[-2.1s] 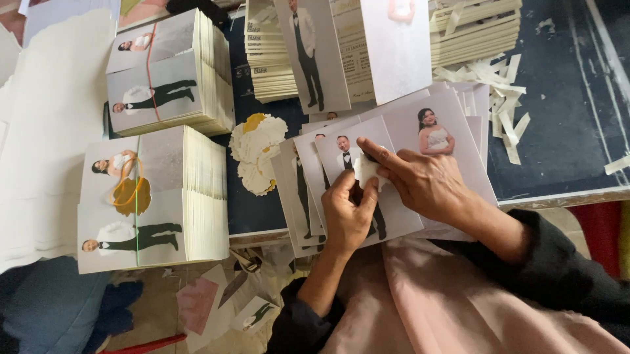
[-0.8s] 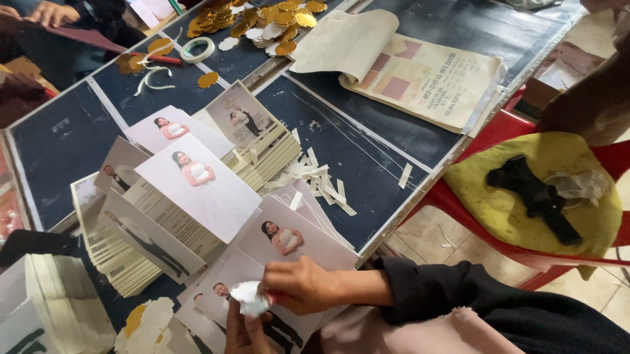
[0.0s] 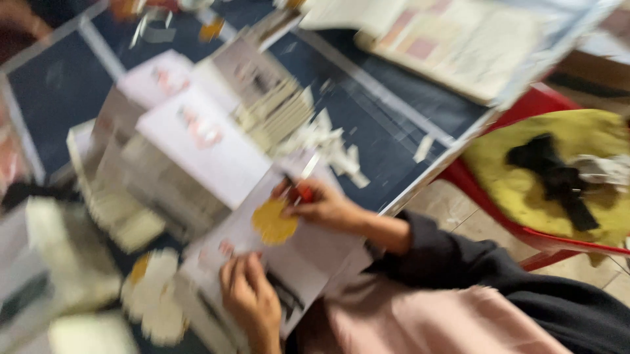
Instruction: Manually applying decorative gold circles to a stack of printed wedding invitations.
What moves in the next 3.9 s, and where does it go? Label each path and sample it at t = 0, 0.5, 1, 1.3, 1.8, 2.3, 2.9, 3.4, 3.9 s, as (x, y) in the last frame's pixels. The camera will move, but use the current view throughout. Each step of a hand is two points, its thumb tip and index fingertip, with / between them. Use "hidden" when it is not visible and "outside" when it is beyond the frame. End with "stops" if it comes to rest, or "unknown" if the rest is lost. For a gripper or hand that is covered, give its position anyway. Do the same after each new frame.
red craft knife: (299, 189) (293, 214) (296, 219) (289, 221) (252, 145) (316, 217) (270, 263) (263, 258) (262, 258)
gold scalloped paper circle: (275, 221) (272, 241) (278, 242) (278, 241) (287, 244) hidden hidden hidden hidden
folded wedding invitation: (182, 162) (182, 162) (182, 162) (182, 162) (188, 162) (258, 238) (209, 277) stops
left hand: (251, 259)/(256, 255) (260, 257)/(258, 261) (268, 253)/(265, 265) (269, 251)/(266, 266) (281, 256)/(275, 243) (222, 264)/(207, 250) (257, 278)/(234, 260) (149, 292)/(128, 309) (151, 291)/(132, 294)
right hand: (283, 214)/(275, 197) (281, 231)/(270, 218) (288, 231)/(286, 218) (287, 230)/(283, 223) (248, 166)/(248, 147) (312, 232)/(310, 222) (267, 280)/(252, 247) stops

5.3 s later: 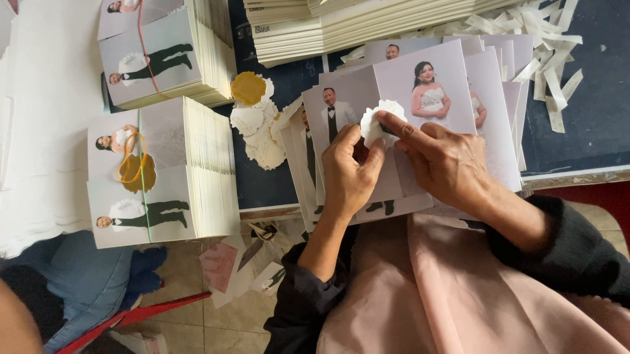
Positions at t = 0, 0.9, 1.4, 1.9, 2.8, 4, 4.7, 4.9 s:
red craft knife: (399, 134) (408, 129) (439, 93) (421, 102) (419, 102) (424, 98) (456, 152) (392, 156)
gold scalloped paper circle: (383, 123) (389, 120) (396, 119) (393, 126) (390, 128) hidden hidden hidden
folded wedding invitation: hidden hidden hidden hidden hidden (363, 99) (379, 146) (383, 151)
left hand: (380, 140)/(377, 137) (374, 125)/(377, 140) (372, 128)/(369, 125) (373, 130)/(368, 143) (376, 129)/(366, 138) (372, 147)/(372, 130) (380, 157)/(369, 130) (286, 141)/(282, 129)
right hand: (406, 140)/(381, 110) (387, 134)/(393, 108) (409, 111)/(441, 120) (401, 111)/(402, 100) (401, 112)/(404, 110) (434, 99)/(448, 109) (432, 196)/(448, 190) (382, 179)/(368, 147)

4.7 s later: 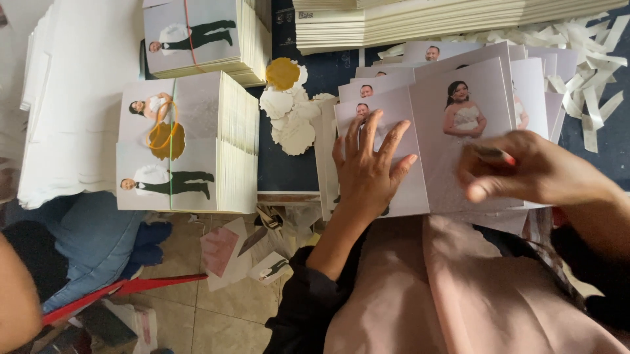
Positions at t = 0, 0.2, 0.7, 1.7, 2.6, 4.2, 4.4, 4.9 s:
red craft knife: (495, 155) (423, 155) (424, 154) (437, 130) (481, 120) (497, 24) (473, 167) (485, 180)
gold scalloped paper circle: (296, 135) (295, 133) (293, 130) (427, 117) (444, 132) (431, 148) hidden hidden
folded wedding invitation: hidden hidden hidden hidden hidden (417, 39) (410, 114) (447, 151)
left hand: (412, 153)/(405, 125) (322, 126)/(318, 114) (307, 142)/(273, 135) (411, 132)/(414, 153) (420, 137)/(412, 139) (412, 142)/(404, 144) (365, 131)/(353, 125) (408, 157)/(395, 125)
right hand: (464, 196)/(480, 193) (410, 176)/(399, 143) (410, 174)/(403, 143) (435, 137)/(419, 103) (451, 131)/(461, 121) (492, 67)/(516, 73) (481, 157)/(486, 152) (456, 199)/(457, 179)

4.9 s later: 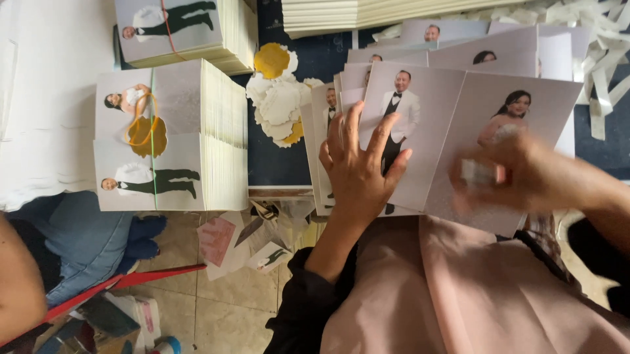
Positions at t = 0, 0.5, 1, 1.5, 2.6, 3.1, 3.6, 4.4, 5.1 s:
red craft knife: (487, 173) (432, 156) (475, 105) (412, 132) (502, 113) (474, 121) outside (461, 200) (436, 163)
gold scalloped paper circle: (280, 104) (280, 106) (393, 105) (397, 117) (442, 128) (446, 127) (451, 127) hidden hidden
folded wedding invitation: (448, 143) (434, 134) (437, 131) (437, 131) (437, 131) (437, 131) (437, 131) hidden hidden
folded wedding invitation: hidden hidden hidden hidden hidden hidden hidden (426, 124) (439, 129)
left hand: (406, 149)/(392, 115) (288, 114)/(261, 111) (393, 121)/(383, 114) (397, 134)/(399, 130) (419, 131)/(416, 129) (425, 125)/(413, 140) (431, 130)/(429, 121) (310, 123)/(316, 106) (278, 79)/(246, 74)
right hand: (456, 193)/(458, 172) (437, 143)/(413, 130) (452, 144)/(441, 94) (413, 144)/(390, 101) (458, 124)/(470, 110) (459, 118)/(464, 103) (500, 38)/(516, 37) (479, 192)/(487, 186) (450, 157)/(427, 125)

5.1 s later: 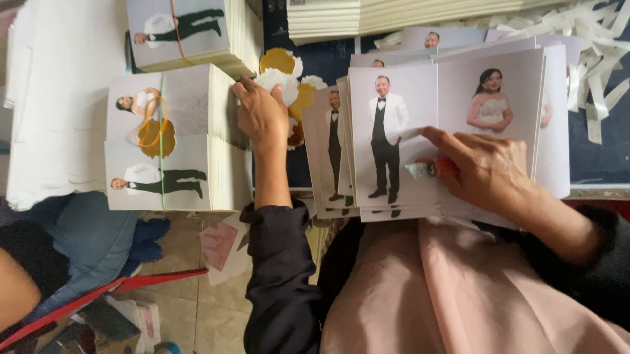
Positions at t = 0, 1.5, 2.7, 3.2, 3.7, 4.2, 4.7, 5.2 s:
red craft knife: (435, 168) hidden (481, 120) (498, 62) (480, 127) (463, 187) (437, 159) (441, 158)
gold scalloped paper circle: (278, 88) (424, 121) (459, 132) (460, 132) (448, 129) hidden hidden hidden
left hand: (282, 87)/(251, 82) (411, 133)/(420, 128) (437, 133)/(428, 143) (438, 131)/(421, 142) (432, 134)/(411, 138) (398, 151)/(385, 114) (295, 79)/(280, 58) (289, 82)/(274, 87)
right hand: (449, 162)/(426, 131) (578, 65)/(579, 20) (464, 119)/(477, 111) (476, 70)/(499, 70) unknown

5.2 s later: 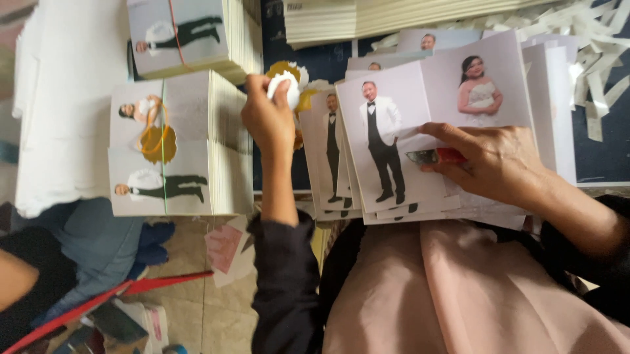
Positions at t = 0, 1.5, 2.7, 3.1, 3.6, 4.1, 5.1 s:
red craft knife: (439, 156) (428, 138) (495, 100) (475, 114) (452, 109) (454, 126) (458, 164)
gold scalloped paper circle: (283, 90) (428, 128) (443, 117) (429, 129) (426, 128) (423, 131) hidden
folded wedding invitation: hidden hidden hidden hidden hidden (392, 5) (446, 137)
left hand: (286, 84)/(271, 89) (410, 131)/(418, 143) (414, 135)/(410, 132) (410, 125)/(399, 139) (411, 124)/(395, 142) (407, 131)/(390, 135) (302, 80)/(281, 69)
right hand: (435, 160)/(424, 128) (428, 160)/(431, 117) (452, 122)/(465, 100) (446, 121)/(450, 115) (442, 120)/(464, 120) (497, 33)/(506, 39) (443, 173)/(428, 136)

